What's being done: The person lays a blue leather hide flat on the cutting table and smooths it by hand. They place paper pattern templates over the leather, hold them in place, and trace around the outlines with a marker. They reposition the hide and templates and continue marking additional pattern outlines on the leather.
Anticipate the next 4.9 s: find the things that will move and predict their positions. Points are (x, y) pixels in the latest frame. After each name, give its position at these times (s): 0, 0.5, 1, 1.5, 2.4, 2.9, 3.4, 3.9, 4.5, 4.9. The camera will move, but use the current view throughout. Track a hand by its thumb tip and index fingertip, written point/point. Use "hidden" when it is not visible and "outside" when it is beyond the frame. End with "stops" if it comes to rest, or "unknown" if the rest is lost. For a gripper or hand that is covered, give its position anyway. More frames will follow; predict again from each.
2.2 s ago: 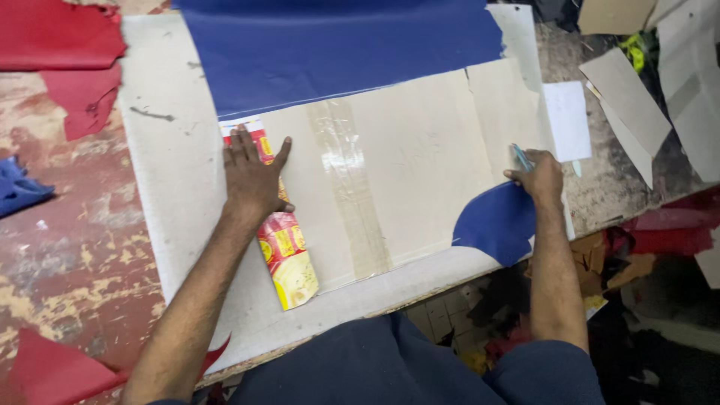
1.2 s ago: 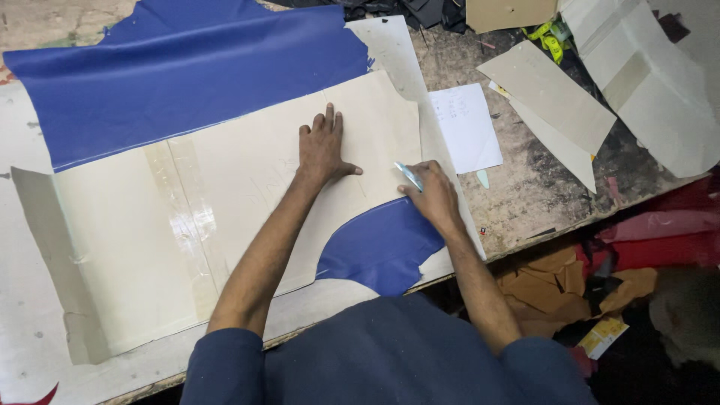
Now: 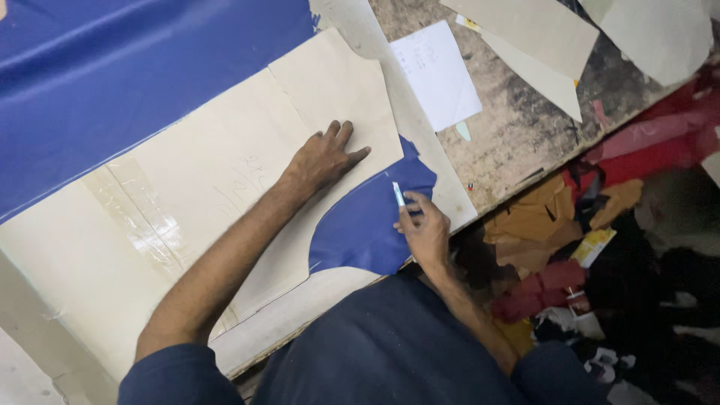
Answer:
light blue craft knife: (399, 198) (397, 185) (382, 195) (333, 223) (307, 295) (375, 250) (433, 221) (413, 133) (346, 103) (217, 140)
small blue leather offcut: (366, 225) (366, 225) (366, 225) (366, 225) (366, 225) (366, 225) (391, 220) (441, 201) (435, 188) (435, 188)
left hand: (343, 157)/(369, 148) (334, 200)/(386, 155) (332, 203)/(398, 162) (337, 193)/(398, 163) (329, 200)/(392, 166) (354, 168)/(389, 160) (318, 199)/(372, 156) (321, 189)/(365, 152) (213, 154)/(192, 134) (118, 196)/(49, 201)
right hand: (401, 208)/(405, 192) (393, 182)/(407, 169) (385, 178)/(398, 169) (336, 205)/(353, 196) (300, 293)/(307, 272) (375, 256)/(378, 240) (424, 231)/(431, 222) (412, 142)/(413, 137) (349, 107)/(344, 94) (236, 143)/(215, 132)

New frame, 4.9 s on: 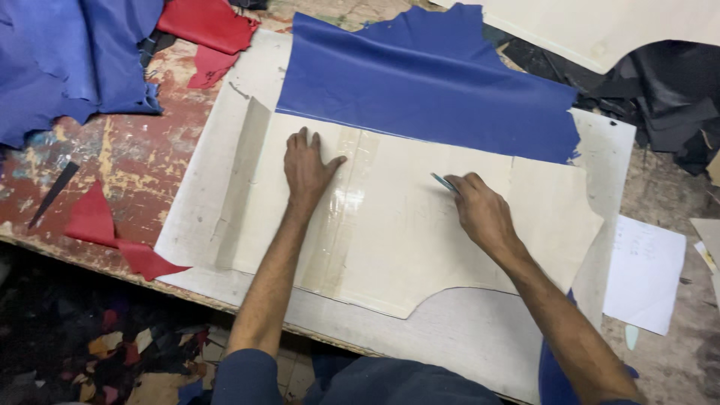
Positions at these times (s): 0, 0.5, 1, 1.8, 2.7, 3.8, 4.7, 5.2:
taped cream cardboard pattern template: (411, 225) (411, 225) (411, 225) (411, 225) (411, 225) (397, 216) (393, 212) (386, 214)
light blue craft knife: (447, 185) (299, 115) (318, 119) (498, 154) (615, 182) (546, 261) (495, 259) (488, 259)
left hand: (344, 161)/(312, 133) (362, 168)/(302, 132) (355, 167)/(301, 128) (352, 169)/(286, 126) (350, 167)/(284, 125) (520, 238)/(533, 208) (542, 191)/(525, 195) (527, 190)/(525, 188)
right hand: (457, 196)/(451, 179) (300, 119)/(295, 109) (301, 125)/(292, 112) (488, 154)/(469, 146) (617, 200)/(604, 176) (539, 264)/(560, 243) (518, 273)/(523, 238) (508, 276)/(513, 241)

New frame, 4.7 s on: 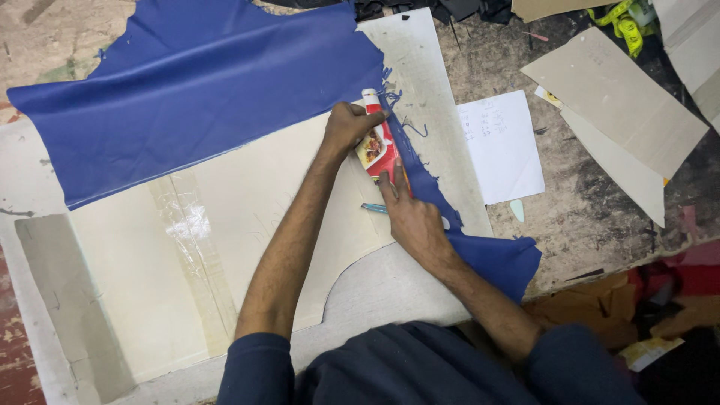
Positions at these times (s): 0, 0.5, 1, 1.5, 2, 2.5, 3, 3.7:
taped cream cardboard pattern template: (242, 236) (237, 242) (238, 238) (232, 242) (233, 238) (237, 240) (227, 241) (223, 243)
light blue craft knife: (377, 208) (372, 211) (388, 244) (426, 216) (387, 107) (385, 105) (414, 151) (456, 221)
small blue leather offcut: (501, 261) (501, 261) (501, 261) (501, 261) (501, 261) (501, 261) (501, 261) (496, 286)
left hand: (385, 115)/(376, 126) (377, 119)/(375, 118) (374, 119)/(364, 112) (375, 117)/(361, 114) (382, 116)/(369, 109) (383, 114)/(362, 102) (377, 115)/(360, 103) (356, 119)/(359, 116)
right hand: (404, 208)/(389, 174) (399, 215)/(384, 181) (414, 242)/(406, 212) (419, 224)/(422, 198) (393, 127)/(397, 122) (386, 120)/(392, 115) (410, 181)/(415, 179) (457, 240)/(466, 228)

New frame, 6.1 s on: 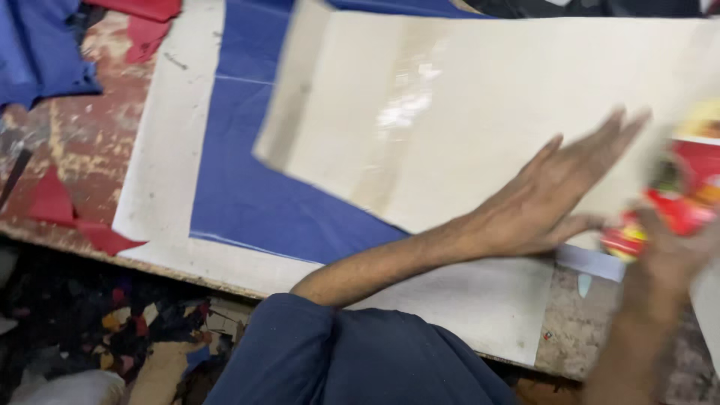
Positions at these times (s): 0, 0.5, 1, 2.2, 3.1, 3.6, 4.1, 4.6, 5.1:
taped cream cardboard pattern template: (484, 124) outside stops
light blue craft knife: hidden (595, 241) hidden outside hidden hidden hidden hidden hidden
blue leather hide with ragged edge: (253, 39) (253, 39) (253, 39) (253, 39) (321, 87) (322, 182) (318, 181) (324, 184) (315, 184)
blue leather garment panel: (264, 197) (346, 168) (329, 202) outside outside stops
left hand: (585, 220)/(607, 134) (222, 190)/(189, 194) (190, 199)/(196, 201) (256, 90)/(233, 61) (214, 117)/(208, 108) (204, 208)/(190, 193) (206, 167)/(201, 174) (199, 164)/(195, 171) (177, 172)/(174, 179)
right hand: (640, 192)/(668, 174) (583, 227)/(595, 228) (504, 241)/(507, 234) outside (507, 189)/(516, 183) (493, 295)/(499, 276) (414, 243)/(453, 218) (450, 252)/(492, 235) (340, 211)/(385, 196)

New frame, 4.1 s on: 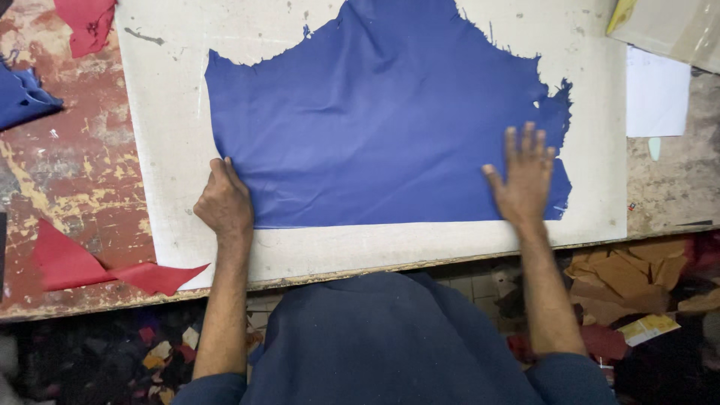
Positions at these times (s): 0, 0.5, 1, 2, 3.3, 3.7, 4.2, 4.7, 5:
red Mousline-printed pattern template with cream back: hidden hidden hidden hidden outside outside outside (248, 236) (242, 191)
left hand: (226, 160)/(223, 170) (214, 160)/(210, 169) (202, 175)/(201, 184) (310, 106)/(262, 82) (463, 180)/(451, 161) (509, 207)/(504, 186) (443, 238)/(432, 213) outside/(283, 310) (257, 280)/(226, 261)
right hand: (482, 166)/(513, 127) (522, 163)/(555, 132) (391, 159)/(437, 127) (530, 143)/(540, 105) outside outside outside (326, 331)/(292, 312) (410, 193)/(415, 160)

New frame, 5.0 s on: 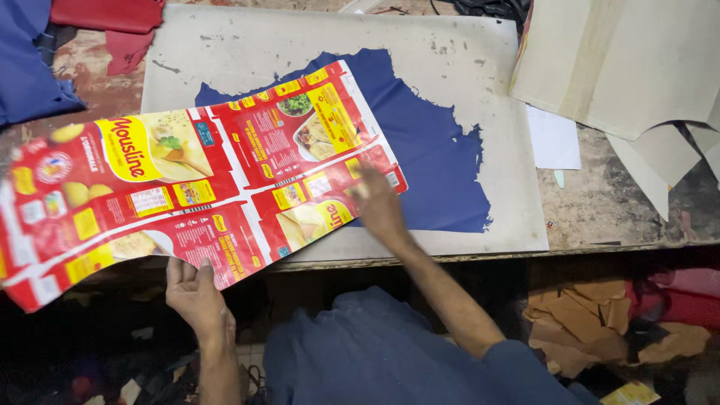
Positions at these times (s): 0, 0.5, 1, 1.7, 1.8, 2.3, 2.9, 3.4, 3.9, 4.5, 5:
red Mousline-printed pattern template with cream back: (208, 174) (249, 136) (319, 140) (314, 143) (308, 142) (316, 93) (354, 104) (275, 200) (307, 172) (358, 203) (369, 206)
left hand: (207, 258)/(183, 238) (218, 212)/(198, 190) (269, 194)/(255, 187) (260, 209)/(251, 199) (270, 212)/(257, 195) (330, 159)/(332, 144) (238, 172)/(244, 162) (185, 246)/(162, 224) (102, 275)/(54, 228) (219, 240)/(172, 223) (262, 250)/(256, 236)
right hand: (351, 197)/(355, 169) (411, 178)/(416, 169) (445, 200)/(453, 195) (442, 197)/(450, 191) (442, 192)/(448, 184) (435, 167)/(412, 136) (510, 178)/(520, 157) (470, 218)/(473, 183) (507, 204)/(506, 202) (509, 226)/(511, 218) (505, 208)/(513, 203)

